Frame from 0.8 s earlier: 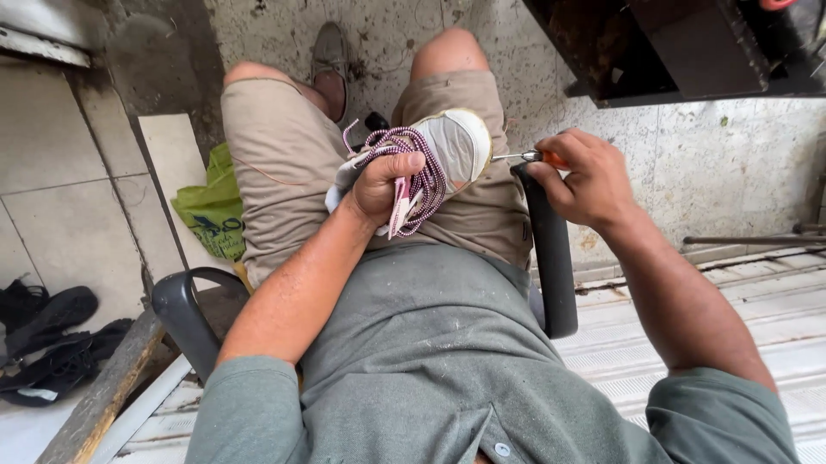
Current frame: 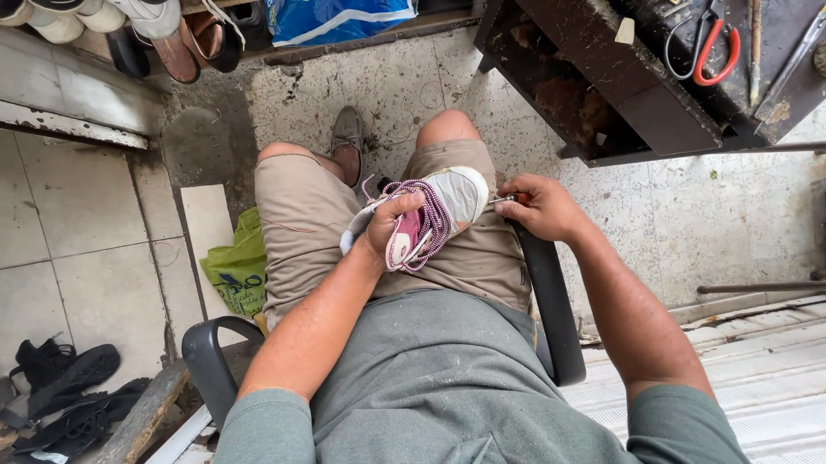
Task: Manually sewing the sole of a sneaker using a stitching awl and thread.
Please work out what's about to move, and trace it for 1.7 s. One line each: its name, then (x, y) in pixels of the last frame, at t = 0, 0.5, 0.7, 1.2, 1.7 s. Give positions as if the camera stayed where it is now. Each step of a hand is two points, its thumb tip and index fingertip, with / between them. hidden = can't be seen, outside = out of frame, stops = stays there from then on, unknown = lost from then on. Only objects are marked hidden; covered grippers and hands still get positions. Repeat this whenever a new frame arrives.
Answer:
stitching awl with orange handle: (516, 198) (516, 214) (510, 218) hidden hidden
left hand: (432, 192)/(429, 204) (427, 210)/(425, 218) (424, 217)/(445, 209) (427, 197)/(418, 205) (427, 204)/(420, 203)
right hand: (498, 207)/(501, 194) (512, 210)/(516, 214) (503, 216)/(519, 223) (489, 193)/(493, 198) (491, 192)/(492, 194)

